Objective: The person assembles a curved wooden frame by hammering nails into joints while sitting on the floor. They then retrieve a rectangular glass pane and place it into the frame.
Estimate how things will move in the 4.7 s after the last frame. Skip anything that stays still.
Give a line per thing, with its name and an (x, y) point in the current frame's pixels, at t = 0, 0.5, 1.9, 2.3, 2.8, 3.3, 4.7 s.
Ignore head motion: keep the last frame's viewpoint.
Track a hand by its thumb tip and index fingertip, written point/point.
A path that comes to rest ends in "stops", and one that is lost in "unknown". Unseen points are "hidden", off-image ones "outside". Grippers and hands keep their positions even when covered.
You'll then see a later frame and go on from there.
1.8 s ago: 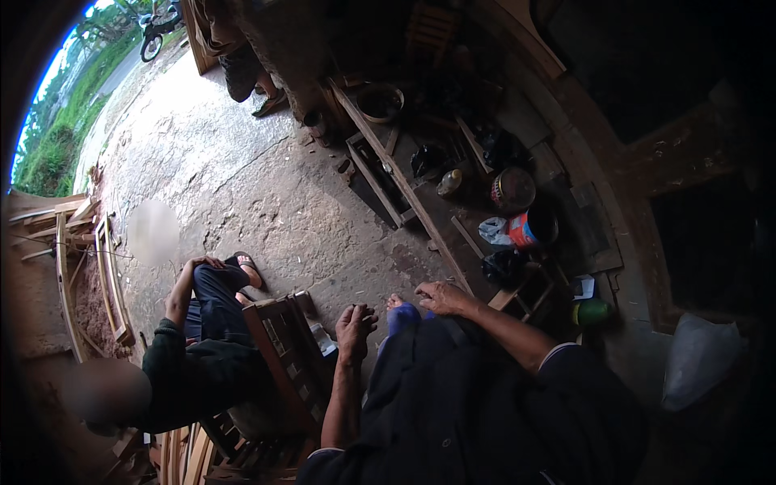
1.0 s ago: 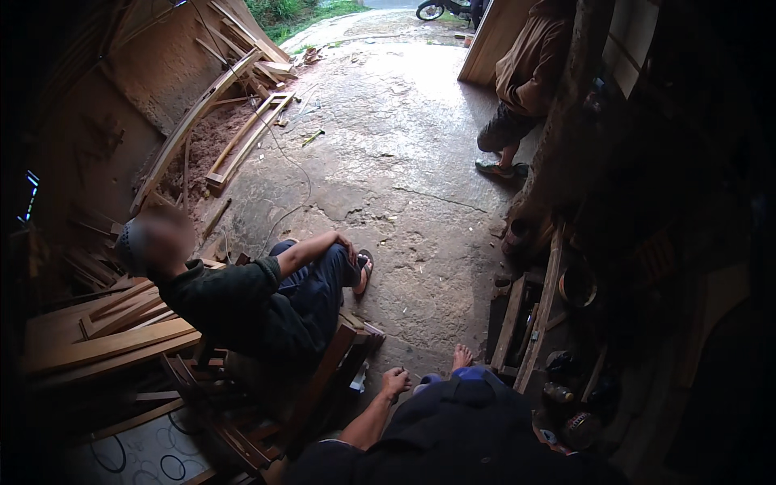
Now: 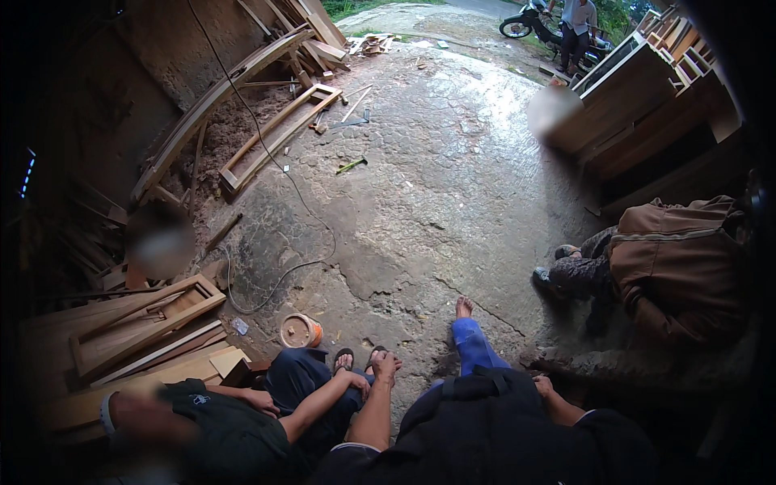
rectangular wooden frame: (279, 135) (279, 135) (279, 135) (279, 135) (299, 128) (295, 127) (274, 108)
green-handled hammer: (352, 165) (352, 165) (352, 165) (352, 165) (368, 184) (384, 203) (381, 214)
left hand: (391, 353)/(393, 356) (378, 309)/(379, 310) (272, 122)/(273, 126) (292, 113)/(293, 114) (300, 132)/(297, 125) (296, 132)/(292, 122) (264, 97)/(257, 99)
right hand: (524, 383)/(528, 382) (494, 196)/(493, 200) (361, 110)/(361, 114) (343, 146)/(343, 148) (350, 153)/(353, 147) (377, 189)/(384, 193) (380, 199)/(387, 201)

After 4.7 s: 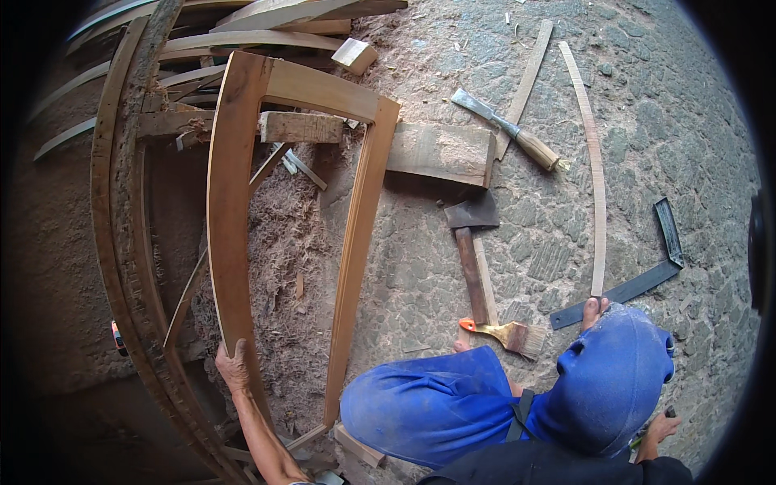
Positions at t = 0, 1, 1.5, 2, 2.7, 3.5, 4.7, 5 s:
rectangular wooden frame: (295, 249) (290, 247) (403, 256) (435, 271) (434, 272) (328, 243) (410, 244) (422, 244)
green-handled hammer: (661, 421) (658, 428) (696, 330) (616, 251) (617, 252) (603, 242) (619, 263) (619, 263)
left hand: (242, 338)/(238, 338) (242, 340)/(237, 338) (390, 412)/(366, 391) (445, 381)/(427, 365) (450, 386)/(432, 372) (257, 375)/(252, 377) (312, 295)/(327, 302) (333, 284)/(340, 295)
right hand: (667, 417)/(677, 418) (665, 413)/(675, 415) (692, 327)/(701, 318) (615, 257)/(617, 243) (616, 260)/(616, 247) (599, 234)/(599, 219) (469, 234)/(471, 239) (468, 236)/(474, 245)

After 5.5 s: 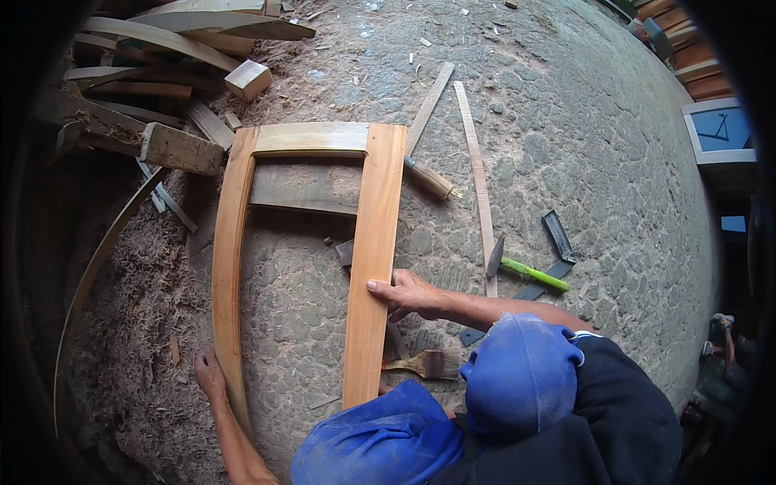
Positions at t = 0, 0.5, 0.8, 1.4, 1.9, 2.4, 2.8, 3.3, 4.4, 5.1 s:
green-handled hammer: (521, 269) (544, 271) (523, 268) (434, 159) (477, 143) (395, 103) (391, 115) (385, 98) (392, 110) (402, 111)
wooden-handled chisel: (420, 172) (420, 172) (420, 172) (419, 174) (435, 140) stops
small nails: hidden (307, 169) (346, 123) (350, 134) (358, 133) (360, 133) (360, 135) (361, 132) (364, 138) (322, 150)
left hand: (207, 346)/(209, 353) (308, 178)/(305, 167) (349, 123)/(350, 122) (355, 134)/(355, 135) (363, 135)/(359, 134) (363, 136)/(359, 135) (365, 135)/(361, 136) (365, 136)/(361, 137) (367, 141)/(364, 139) (326, 146)/(328, 150)
right hand: (373, 283)/(372, 290) (500, 272)/(500, 255) (533, 282)/(536, 267) (435, 196)/(449, 181) (477, 161)/(484, 155) (431, 147)/(407, 109) (428, 148)/(396, 116) (428, 142)/(398, 104) (428, 155)/(407, 116) (390, 135)/(399, 130)

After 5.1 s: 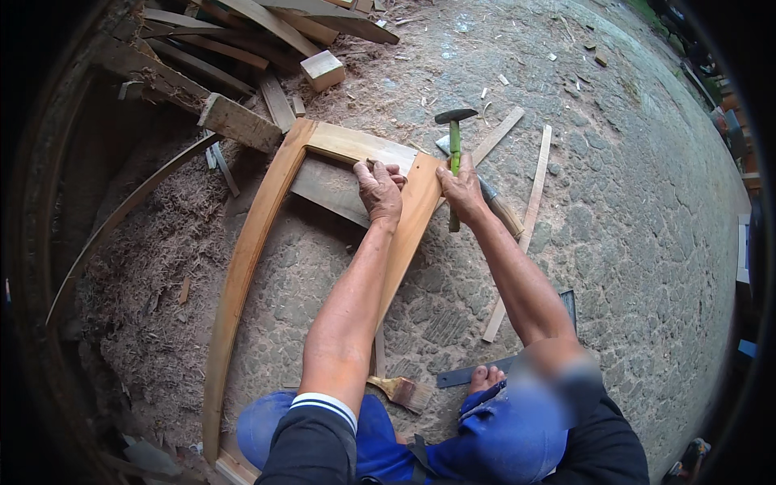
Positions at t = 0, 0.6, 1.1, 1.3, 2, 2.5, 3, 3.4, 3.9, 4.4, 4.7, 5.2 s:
rectangular wooden frame: (309, 291) (319, 294) (322, 276) (322, 276) (322, 276) (322, 276) (322, 276) (322, 276) (298, 349) (290, 375) (283, 380) (258, 408)
green-handled hammer: (455, 148) (486, 167) (402, 133) (352, 120) (316, 104) (322, 110) (370, 139) (381, 227) (391, 211) (362, 333) (349, 323) (336, 319)
small nails: (370, 162) (301, 131) (330, 126) (331, 125) (331, 125) (332, 127) (312, 123) (291, 159) (258, 396) hidden hidden hidden
left hand: (374, 160)/(376, 164) (305, 134)/(306, 132) (330, 126)/(329, 124) (331, 125)/(330, 124) (333, 127)/(329, 120) (335, 130)/(332, 127) (315, 123)/(317, 125) (297, 158)/(300, 159) (262, 404)/(264, 401) outside (295, 481)/(297, 477) (281, 473)/(285, 470)
right hand: (439, 166)/(450, 163) (473, 187)/(479, 183) (415, 166)/(416, 139) (378, 155)/(366, 117) (355, 143)/(330, 102) (366, 150)/(339, 113) (388, 182)/(385, 137) (400, 256)/(403, 240) (406, 234)/(411, 226) (385, 331)/(371, 323) (373, 324)/(370, 320) (356, 324)/(351, 315)

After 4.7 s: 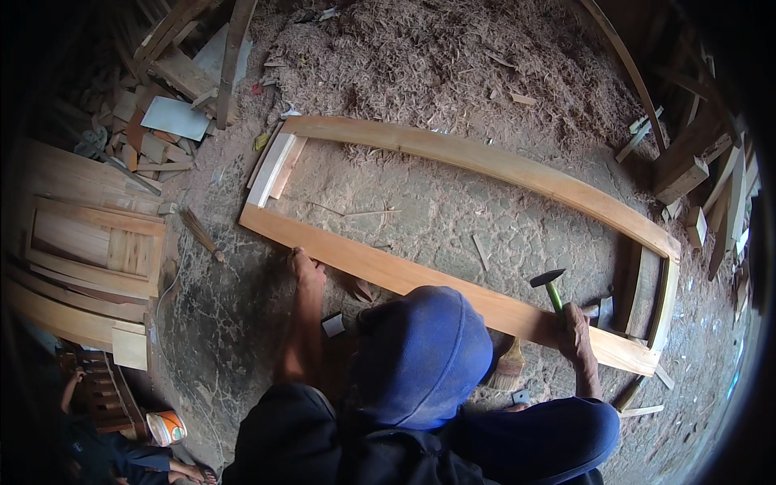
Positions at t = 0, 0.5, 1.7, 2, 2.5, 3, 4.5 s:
rectangular wooden frame: (467, 228) (418, 199) (384, 188) stops
green-handled hammer: (555, 298) (558, 286) (358, 197) (312, 186) (290, 167) (296, 180) (238, 195)
small nails: hidden hidden (324, 257) (262, 227) (242, 193) (257, 201) (259, 204)
left hand: (297, 244)/(298, 244) (308, 228)/(308, 229) (323, 255)/(330, 254) (264, 228)/(266, 227) (242, 196)/(243, 195) (256, 203)/(258, 200) (261, 207)/(258, 202)
right hand: (560, 321)/(565, 320) (562, 308)/(570, 303) (372, 217)/(370, 205) (331, 206)/(324, 194) (306, 181)/(301, 167) (313, 195)/(305, 181) (278, 205)/(248, 190)

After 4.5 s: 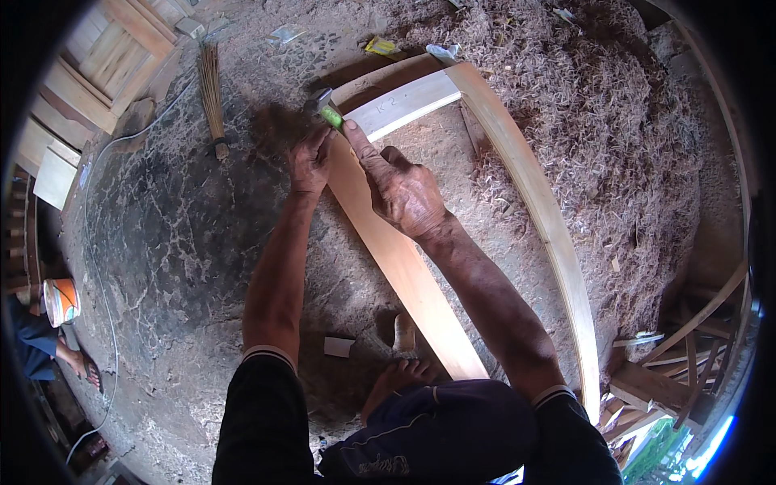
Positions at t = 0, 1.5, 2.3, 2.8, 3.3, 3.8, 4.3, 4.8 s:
green-handled hammer: (332, 118) (459, 295) (500, 235) (509, 77) (496, 58) (506, 43) (504, 51) (494, 102)
small nails: (330, 131) (384, 81) (463, 64) (466, 66) (467, 67) (466, 68) (465, 69) (461, 75)
left hand: (330, 136)/(332, 127) (385, 78)/(384, 80) (465, 65)/(460, 61) (467, 68)/(462, 63) (468, 70)/(465, 69) (464, 71)/(460, 68) stops
right hand: (377, 182)/(355, 127) (449, 320)/(458, 320) (489, 262)/(497, 257) (503, 113)/(519, 85) (496, 94)/(506, 62) (497, 96)/(507, 64) (498, 104)/(509, 65) (489, 148)/(505, 118)

